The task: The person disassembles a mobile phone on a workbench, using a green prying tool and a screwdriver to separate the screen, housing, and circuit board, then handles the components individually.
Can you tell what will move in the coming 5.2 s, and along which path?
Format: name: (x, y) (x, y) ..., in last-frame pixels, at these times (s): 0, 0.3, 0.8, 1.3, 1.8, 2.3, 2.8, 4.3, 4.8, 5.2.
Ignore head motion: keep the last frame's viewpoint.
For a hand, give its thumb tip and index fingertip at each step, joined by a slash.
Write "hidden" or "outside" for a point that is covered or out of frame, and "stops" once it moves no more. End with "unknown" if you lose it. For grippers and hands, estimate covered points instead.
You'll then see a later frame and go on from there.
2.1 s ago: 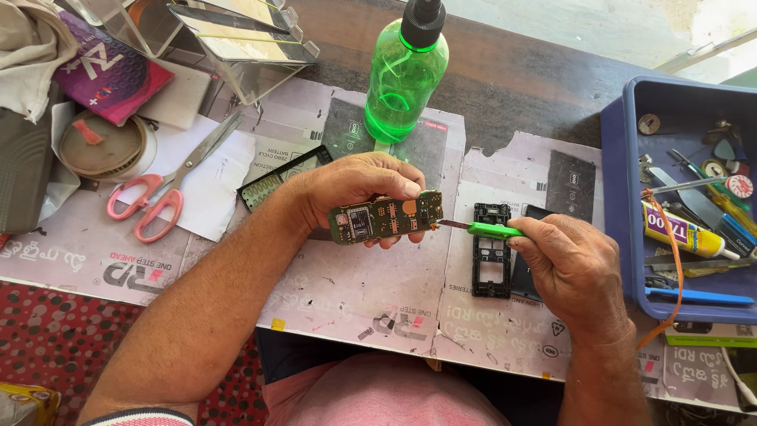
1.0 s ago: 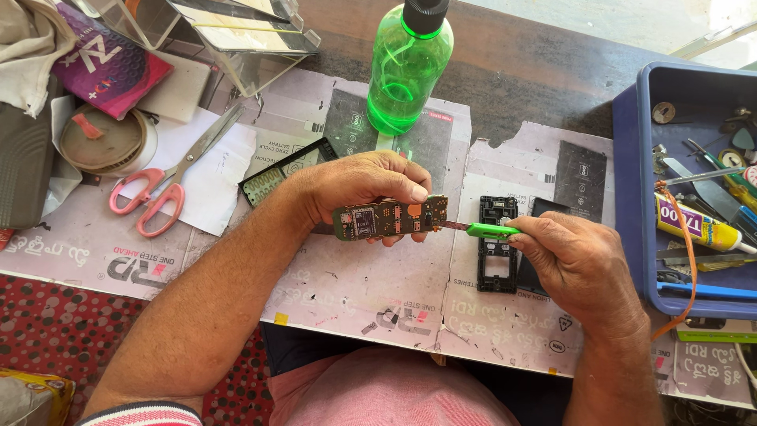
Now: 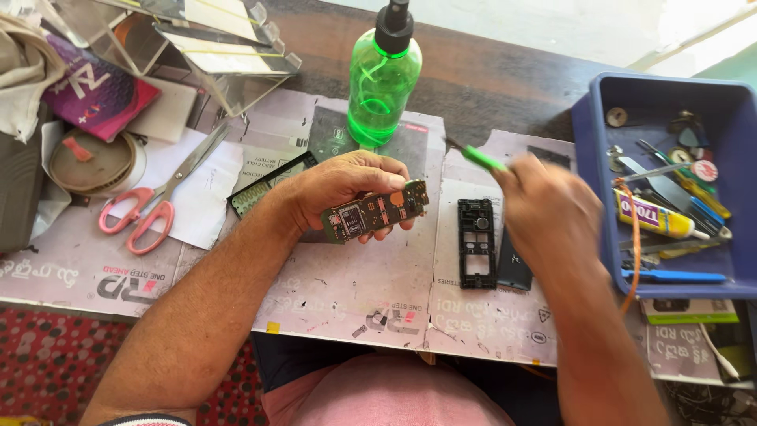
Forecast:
green phone circuit board: (375, 213) (382, 207) (401, 215) (427, 230) (427, 227) (422, 185) (514, 163) (494, 158) (505, 153) (504, 154)
green utility knife: (487, 162) (476, 135) (509, 129) stops
small phone display screen: hidden hidden hidden hidden hidden hidden (423, 168) (408, 181) (401, 199) (401, 199)
left hand: (399, 181)/(406, 199) (406, 170)/(411, 192) (403, 181)/(418, 185) (418, 214)/(433, 197) (416, 206)/(434, 193) (410, 169)/(410, 156) (402, 158)/(422, 154) (414, 198)/(398, 173) (392, 150)/(359, 151) (409, 152)/(345, 40)
right hand: (500, 172)/(517, 182) (476, 142)/(492, 148) (447, 212)/(448, 181) (447, 206)/(451, 188) (456, 199)/(459, 180) (403, 235)/(435, 199) (518, 206)/(510, 165) (540, 172)/(500, 151) (549, 173)/(507, 159) (546, 178)/(507, 169)

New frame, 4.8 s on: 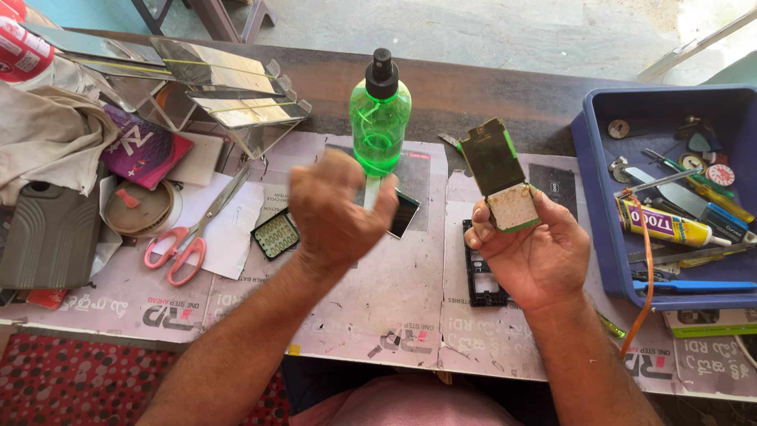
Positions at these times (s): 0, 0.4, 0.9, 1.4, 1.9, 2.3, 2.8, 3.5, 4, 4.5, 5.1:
green phone circuit board: (499, 176) (499, 178) (500, 189) (480, 192) (448, 198) (452, 197) (447, 194) (439, 194) (438, 192) (437, 207) (438, 210)
green spray bottle: (380, 121) (380, 121) (343, 90) stops
left hand: (395, 179)/(364, 181) (412, 179)/(344, 88) (360, 123)/(295, 47) (402, 167)/(392, 140) (430, 188)/(437, 179) (439, 188)/(430, 173) (434, 184)/(413, 173) (436, 205)/(439, 173) (425, 196)/(442, 163) (417, 201)/(450, 175) (417, 204)/(458, 176)
right hand: (544, 193)/(501, 182) (541, 198)/(502, 191) (541, 208)/(501, 196) (516, 203)/(477, 194) (481, 220)/(446, 204) (467, 225)/(448, 205) (473, 226)/(449, 196) (437, 245)/(450, 209) (434, 254)/(459, 204) (437, 268)/(480, 197) (426, 268)/(473, 183)

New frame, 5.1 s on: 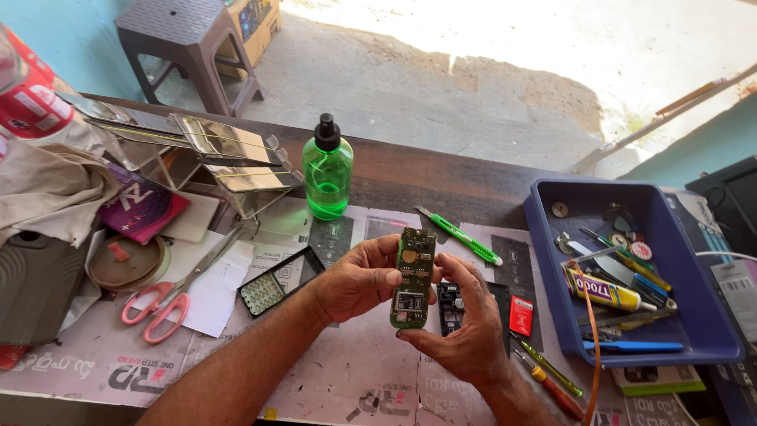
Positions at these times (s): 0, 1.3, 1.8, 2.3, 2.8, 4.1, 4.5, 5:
green phone circuit board: (413, 279) (398, 264) (390, 253) (381, 250) stops
green utility knife: (460, 237) (460, 237) (459, 223) (432, 312) (426, 319) (421, 322) (420, 323) (426, 330)
left hand: (395, 274)/(429, 250) (385, 260)/(409, 241) (379, 242)/(410, 234) (375, 223)/(407, 239) (377, 224)/(410, 242) (374, 225)/(406, 246) stops
right hand: (401, 334)/(442, 257) (461, 272)/(471, 255) (464, 231)/(472, 229) (440, 336)/(434, 311) (435, 338)/(430, 314) (434, 341)/(428, 319) (436, 341)/(423, 323) (443, 337)/(425, 327)

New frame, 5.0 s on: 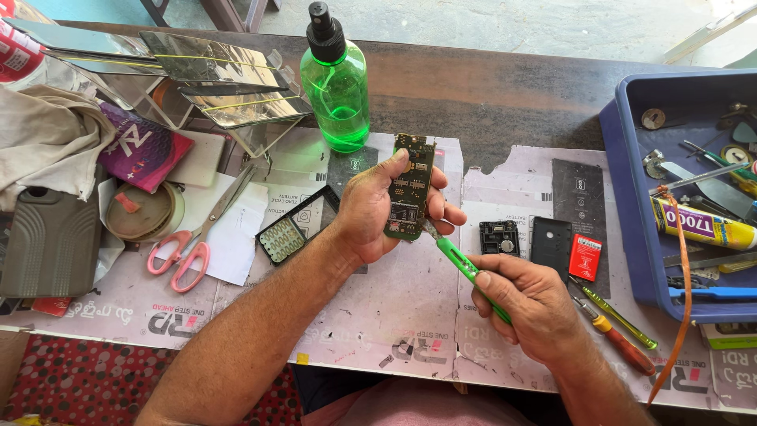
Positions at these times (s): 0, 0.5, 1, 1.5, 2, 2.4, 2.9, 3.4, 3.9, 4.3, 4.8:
green phone circuit board: (409, 187) (411, 187) (416, 194) (412, 189) (406, 185) (407, 185) (407, 186) (407, 186) (407, 186) (410, 191) (422, 199)
green utility knife: (466, 267) (462, 259) (464, 259) (460, 262) (462, 267) (463, 263) (459, 260) (461, 264) (458, 257) (454, 260) (483, 262)
left hand: (397, 148)/(438, 177) (397, 149)/(440, 176) (402, 155)/(447, 185) (398, 152)/(441, 180) (393, 148)/(436, 172) (393, 150)/(436, 174) (393, 149)/(437, 177) (392, 150)/(436, 177) (391, 151)/(435, 176) (398, 154)/(440, 186) (412, 169)/(447, 199)
right hand: (486, 277)/(464, 265) (472, 279)/(467, 256) (477, 280)/(466, 258) (474, 280)/(465, 258) (472, 286)/(468, 260) (473, 283)/(468, 257) (474, 278)/(461, 262) (478, 277)/(460, 264) (473, 277)/(462, 259) (470, 278)/(455, 263) (498, 290)/(498, 255)

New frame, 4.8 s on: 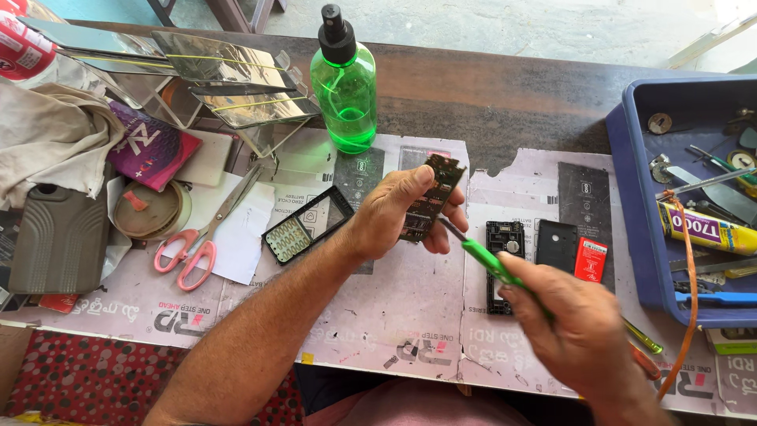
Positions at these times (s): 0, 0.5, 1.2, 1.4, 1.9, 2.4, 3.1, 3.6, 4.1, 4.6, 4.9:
green phone circuit board: (431, 199) (444, 220) (434, 207) (417, 176) (415, 175) (407, 173) stops
green utility knife: (491, 263) (485, 266) (495, 278) (495, 264) (466, 268) (455, 253) (456, 260) (451, 246) (448, 249) (447, 245) (450, 253)
left hand: (420, 169)/(455, 199) (430, 193)/(469, 226) (419, 172)/(463, 207) (396, 140)/(444, 167) (405, 154)/(441, 158) (404, 156)/(426, 157) (404, 157)/(419, 156) stops
right hand: (506, 291)/(507, 256) (504, 292)/(498, 263) (518, 298)/(506, 270) (509, 297)/(504, 262) (468, 293)/(469, 256) (464, 284)/(464, 251) (456, 282)/(457, 250) (458, 278)/(456, 248) (453, 280)/(453, 249) stops

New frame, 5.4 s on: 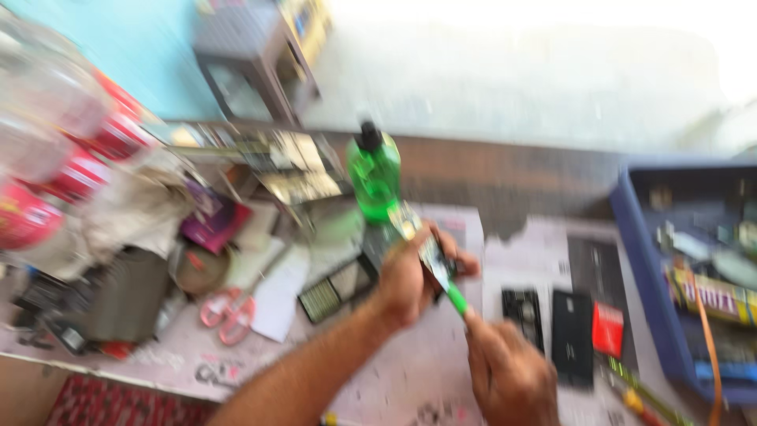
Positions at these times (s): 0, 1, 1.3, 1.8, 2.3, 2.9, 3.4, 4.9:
green phone circuit board: (420, 245) (423, 242) (424, 242) (422, 244) (426, 248) (427, 250) (430, 254) (435, 252)
green utility knife: (459, 302) (461, 303) (460, 303) (456, 315) (483, 312) (485, 320) (485, 322) (472, 325)
left hand: (422, 219)/(437, 227) (423, 229)/(438, 227) (423, 228)/(438, 226) (423, 227)/(440, 225) (420, 230)/(450, 243) (425, 235)/(453, 249) (430, 237)/(454, 262) (433, 242)/(455, 253)
right hand: (469, 329)/(467, 307) (466, 334)/(470, 311) (466, 334)/(469, 312) (466, 342)/(467, 315) (498, 340)/(493, 313) (497, 343)/(494, 317) (506, 339)/(489, 324) (487, 358)/(483, 329)

